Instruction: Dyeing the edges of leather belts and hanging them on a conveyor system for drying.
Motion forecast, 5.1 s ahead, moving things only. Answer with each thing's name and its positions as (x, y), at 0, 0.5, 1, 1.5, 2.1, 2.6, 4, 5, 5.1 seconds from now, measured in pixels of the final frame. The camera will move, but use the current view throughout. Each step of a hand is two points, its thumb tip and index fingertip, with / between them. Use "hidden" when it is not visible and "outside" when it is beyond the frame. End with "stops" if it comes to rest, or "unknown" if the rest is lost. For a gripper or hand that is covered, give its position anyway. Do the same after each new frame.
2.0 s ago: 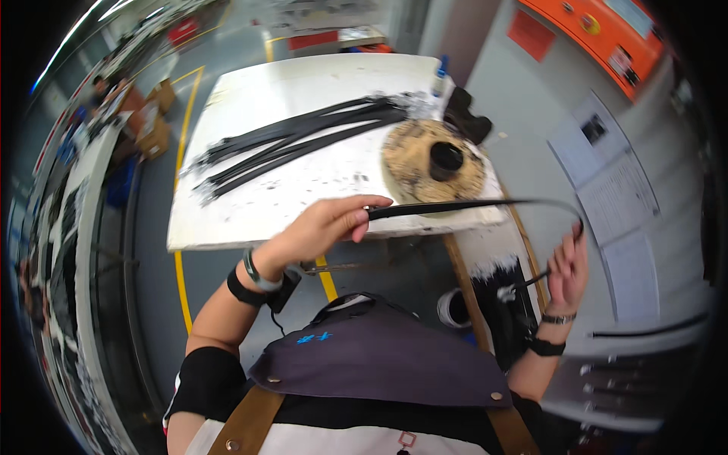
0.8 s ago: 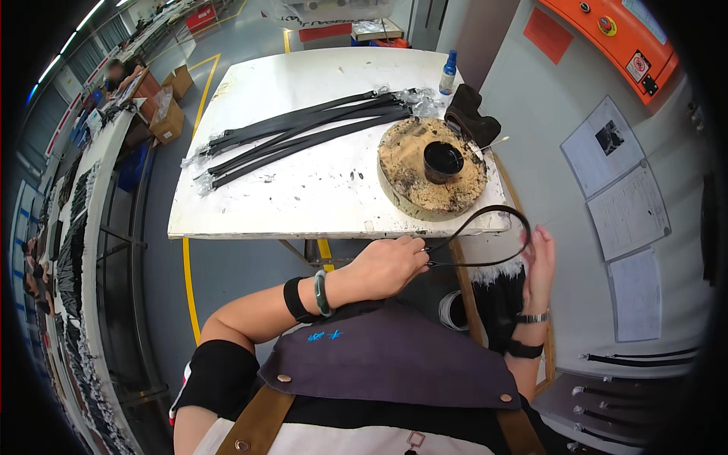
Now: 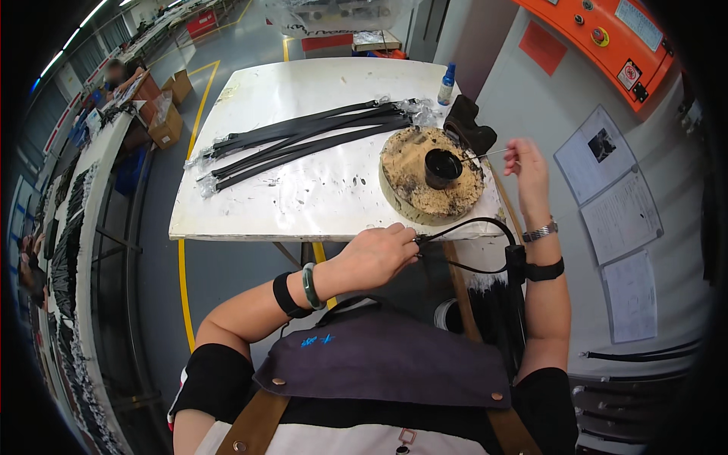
black leather strap with metal clasps: (507, 232) (525, 206) (520, 208) (520, 207) (521, 218) (535, 207) (538, 189) (525, 222) (530, 219)
thin metal dye applicator stick: (487, 155) (507, 204) (498, 213) (498, 211) (483, 157) (508, 176) (512, 223) (507, 164) (502, 190)
left hand: (415, 261)/(407, 255) (429, 251)/(422, 245) (432, 256)/(427, 249) (429, 254)/(425, 247) (424, 255)/(417, 249) (433, 243)/(425, 239) (441, 235)/(434, 231) (417, 238)/(405, 254) (419, 236)/(405, 252)
right hand: (518, 140)/(505, 149) (554, 180)/(539, 190) (548, 189)/(533, 198) (547, 188)/(532, 197) (518, 142)/(504, 149) (558, 164)/(544, 169) (565, 209)/(549, 215) (549, 146)/(536, 151) (550, 161)/(537, 170)

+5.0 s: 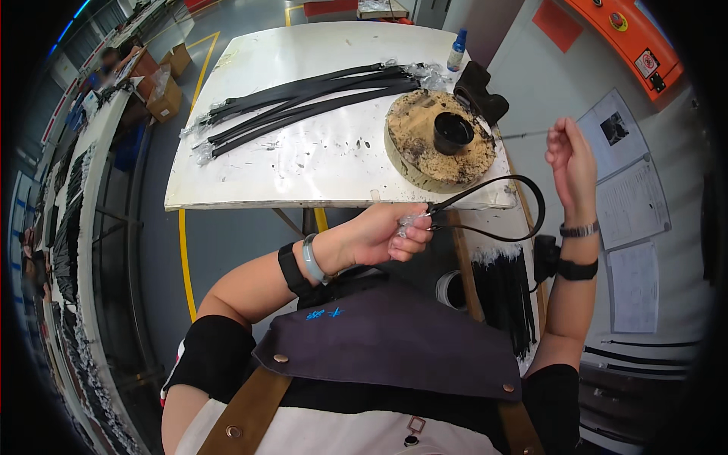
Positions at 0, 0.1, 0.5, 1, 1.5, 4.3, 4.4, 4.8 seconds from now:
black leather strap with metal clasps: (540, 199) (545, 196) (531, 183) hidden hidden (548, 169) stops
thin metal dye applicator stick: (523, 135) (517, 163) (511, 187) (513, 185) (515, 183) (521, 210) stops
right hand: (567, 122)/(553, 126) (568, 138)/(554, 145) (557, 157)/(542, 169) unknown

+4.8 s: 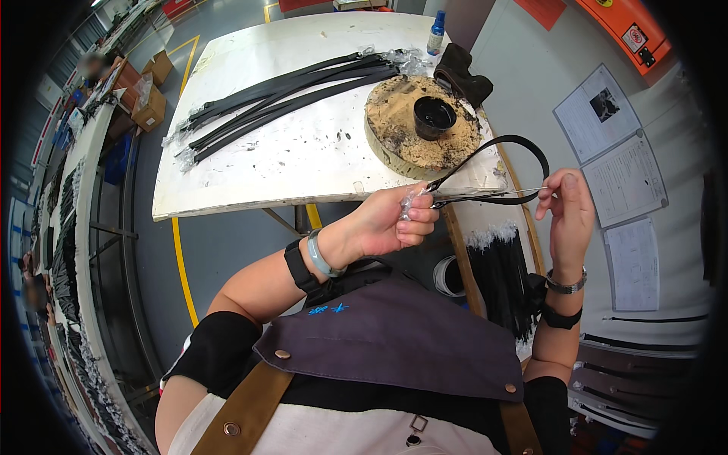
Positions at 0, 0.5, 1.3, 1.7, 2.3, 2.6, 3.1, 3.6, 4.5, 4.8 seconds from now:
black leather strap with metal clasps: (535, 147) (534, 147) (516, 176) (533, 150) (561, 260) (590, 280) (642, 309) (647, 310) (667, 306) (668, 306)
thin metal dye applicator stick: (510, 191) (509, 192) (473, 102) (489, 101) stops
left hand: (425, 184)/(407, 205) (425, 184)/(408, 204) (402, 193)/(387, 217) (409, 180)/(390, 208) (433, 209)/(413, 226) (462, 241)/(444, 258) (640, 265)/(635, 264) (676, 293)/(673, 291) unknown
right hand: (572, 176)/(551, 184) (572, 177)/(550, 183) (501, 82)/(489, 90) (478, 205)/(477, 195) (626, 218)/(616, 210) (674, 246)/(666, 234) (671, 293)/(666, 282) unknown

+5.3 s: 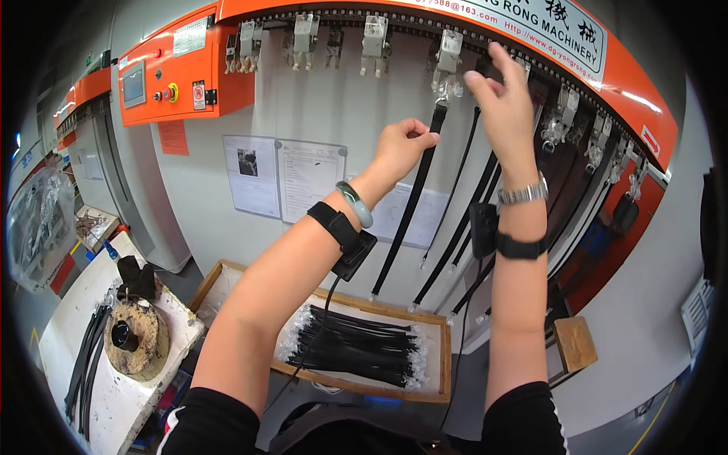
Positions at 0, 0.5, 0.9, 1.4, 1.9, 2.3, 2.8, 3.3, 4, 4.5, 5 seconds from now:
black leather strap with metal clasps: hidden hidden (78, 365) (73, 357) hidden (79, 373) (129, 355) (172, 275) (167, 250) (173, 268) (175, 321)
left hand: (435, 137)/(428, 140) (263, 307)/(261, 307) (79, 390)/(80, 390) (78, 373)/(77, 369) unknown
right hand: (468, 82)/(482, 56) (333, 286)/(332, 291) (203, 313)/(205, 322) (150, 362)/(153, 368) (71, 398)/(67, 388) (106, 350)/(102, 361) (185, 330)/(189, 332) (221, 263)/(206, 274) (202, 265)/(188, 269) (206, 266)/(196, 269) (198, 281)/(200, 270)

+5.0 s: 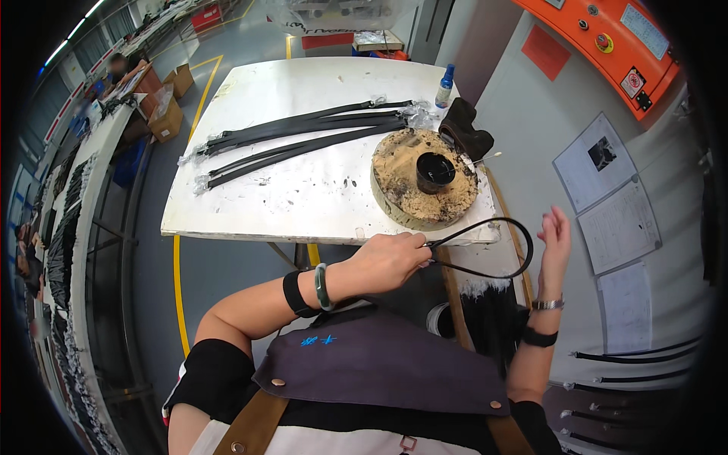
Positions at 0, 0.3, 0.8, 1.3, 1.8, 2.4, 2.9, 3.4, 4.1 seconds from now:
thin metal dye applicator stick: (487, 158) (484, 157) (473, 151) (475, 154) (499, 204) (497, 213) (501, 211) (492, 164) (517, 190)
black leather strap with metal clasps: (528, 238) (524, 235) (516, 226) (516, 228) (520, 205) (519, 210) (521, 215) (530, 232) (541, 214)
left hand: (426, 265)/(419, 260) (421, 262)/(414, 257) (415, 262)/(409, 256) (414, 261)/(407, 256) (426, 254)/(420, 247) (432, 258)/(426, 251) (429, 258)/(424, 250) (424, 259)/(420, 252) (439, 252)/(429, 248)
right hand: (546, 215)/(546, 204) (495, 149)/(485, 148) (496, 135)/(483, 145) (515, 137)/(500, 146) (548, 177)/(533, 187) (545, 186)/(529, 197) (546, 184)/(530, 196) (542, 151)/(524, 158) (570, 182)/(555, 186)

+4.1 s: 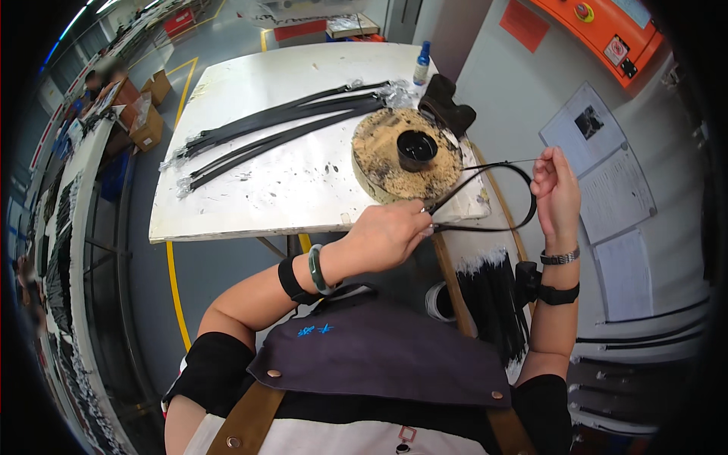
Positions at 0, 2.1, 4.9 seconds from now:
thin metal dye applicator stick: (504, 163) (509, 216) (479, 174)
black leather strap with metal clasps: (531, 185) hidden (498, 175)
right hand: (559, 151)/(544, 156) (566, 207)/(548, 212) (517, 136)/(504, 152)

